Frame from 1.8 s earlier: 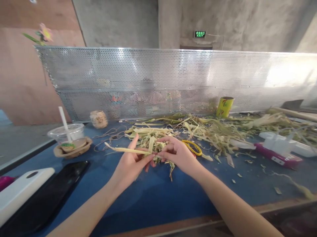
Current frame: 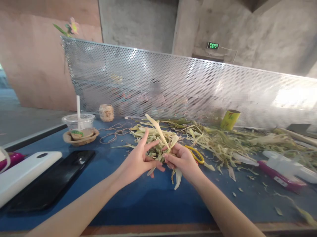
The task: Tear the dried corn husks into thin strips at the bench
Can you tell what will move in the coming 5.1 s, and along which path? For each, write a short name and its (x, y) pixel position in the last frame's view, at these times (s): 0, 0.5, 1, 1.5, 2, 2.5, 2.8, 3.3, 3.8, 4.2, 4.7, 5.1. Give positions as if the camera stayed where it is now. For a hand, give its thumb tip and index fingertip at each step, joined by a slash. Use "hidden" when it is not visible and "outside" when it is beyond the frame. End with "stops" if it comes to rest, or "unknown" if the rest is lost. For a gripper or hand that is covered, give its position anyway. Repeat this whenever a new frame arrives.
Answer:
knotted pale corn husk strips: (167, 151) (169, 149) (162, 155) (164, 157) (160, 158) (163, 156) (160, 156) (160, 155) (158, 156) (159, 156) (157, 154) (158, 153)
left hand: (162, 161)/(143, 126) (162, 158)/(135, 126) (164, 158)/(146, 129) (165, 156)/(147, 130) (161, 159)/(127, 125) (165, 161)/(128, 128) (161, 153)/(131, 128) (157, 147)/(132, 122) (162, 160)/(142, 130) (162, 158)/(147, 130) (157, 148)/(137, 127) (161, 151)/(135, 124)
right hand: (164, 153)/(165, 150) (170, 144)/(168, 149) (163, 156)/(167, 158) (169, 147)/(171, 154) (158, 161)/(156, 154) (160, 154)/(162, 156) (158, 156)/(160, 160) (162, 152)/(163, 163) (160, 157)/(164, 151) (164, 160)/(168, 153) (160, 158)/(158, 147) (162, 152)/(161, 158)

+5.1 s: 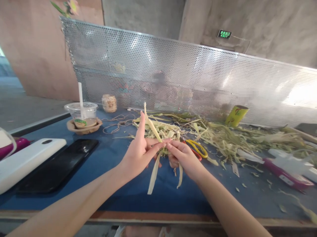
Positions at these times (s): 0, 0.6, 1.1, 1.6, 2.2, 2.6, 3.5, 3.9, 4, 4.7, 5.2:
knotted pale corn husk strips: (162, 145) (163, 150) (166, 150) (163, 150) (163, 144) (156, 143) (155, 144) (160, 141) (160, 142) (155, 141) (159, 144)
left hand: (166, 143)/(138, 114) (164, 142)/(145, 115) (166, 153)/(152, 116) (163, 154)/(153, 122) (163, 145)/(149, 119) (157, 137)/(150, 117) (157, 141)/(152, 130) (160, 144)/(153, 122) (160, 145)/(153, 122) (155, 141)/(147, 124) (163, 151)/(155, 124)
right hand: (166, 144)/(164, 150) (162, 152)/(163, 157) (162, 150)/(162, 155) (159, 151)/(161, 150) (156, 145)/(166, 158) (157, 149)/(164, 160) (163, 154)/(158, 154) (165, 142)/(166, 142) (163, 144)/(165, 143) (165, 150)/(159, 144) (167, 145)/(162, 145)

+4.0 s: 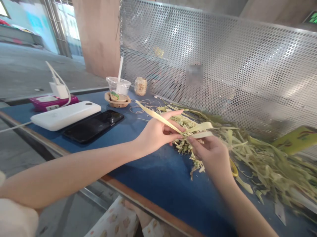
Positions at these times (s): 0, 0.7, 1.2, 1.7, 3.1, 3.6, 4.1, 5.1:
knotted pale corn husk strips: (184, 134) (179, 131) (183, 136) (184, 135) (186, 135) (188, 136) (190, 145) (184, 140)
left hand: (185, 138)/(183, 110) (179, 131)/(174, 111) (186, 145)/(183, 113) (187, 140)/(181, 115) (188, 143)/(180, 114) (187, 138)/(183, 112) (187, 148)/(177, 112) (187, 147)/(182, 115)
right hand: (188, 137)/(189, 138) (187, 145)/(183, 136) (192, 140)/(186, 138) (192, 141)/(192, 138) (196, 144)/(186, 142) (191, 141)/(195, 136) (197, 136)/(198, 122) (201, 148)/(188, 141)

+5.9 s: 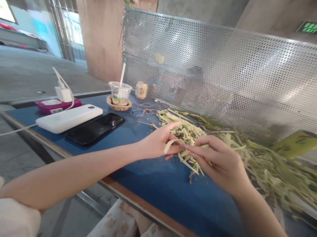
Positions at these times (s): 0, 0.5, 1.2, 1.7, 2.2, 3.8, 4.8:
knotted pale corn husk strips: (179, 143) (177, 134) (182, 134) (178, 131) (184, 128) (181, 131) (182, 135)
left hand: (186, 149)/(183, 121) (186, 141)/(179, 125) (186, 141)/(182, 126) (187, 142)/(187, 124) (182, 131)/(177, 119) (179, 130)/(177, 121) (178, 131)/(174, 114)
right hand: (195, 153)/(185, 148) (188, 157)/(182, 136) (194, 151)/(185, 129) (192, 153)/(184, 130) (193, 150)/(196, 156) (188, 157)/(188, 166) (187, 156)/(195, 163)

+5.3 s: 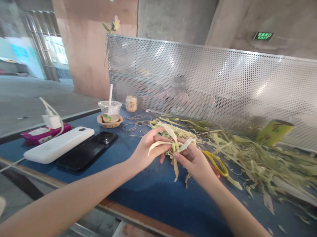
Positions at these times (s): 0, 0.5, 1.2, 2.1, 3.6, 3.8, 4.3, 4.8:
left hand: (173, 145)/(167, 127) (174, 145)/(172, 131) (174, 144)/(162, 123) (166, 132)/(157, 116) (176, 148)/(159, 124) (177, 151)/(160, 123) (177, 154)/(162, 126) (179, 154)/(154, 122)
right hand: (173, 153)/(171, 140) (173, 151)/(169, 140) (176, 148)/(171, 143) (172, 153)/(168, 156) (175, 152)/(176, 146) (176, 153)/(179, 157) (177, 157)/(174, 141) (174, 153)/(174, 151)

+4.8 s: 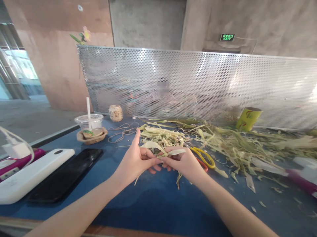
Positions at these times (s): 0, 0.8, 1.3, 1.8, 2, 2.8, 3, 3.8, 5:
left hand: (164, 159)/(137, 130) (165, 157)/(141, 130) (164, 158)/(149, 132) (163, 157)/(153, 134) (163, 159)/(152, 134) (159, 153)/(138, 126) (159, 152)/(138, 127) (167, 161)/(147, 128) (160, 148)/(148, 134)
right hand: (160, 158)/(161, 156) (164, 155)/(162, 147) (164, 157)/(160, 149) (168, 149)/(167, 144) (168, 148)/(167, 143) (156, 159)/(157, 165) (155, 158)/(161, 170) (161, 154)/(164, 159) (167, 158)/(166, 147)

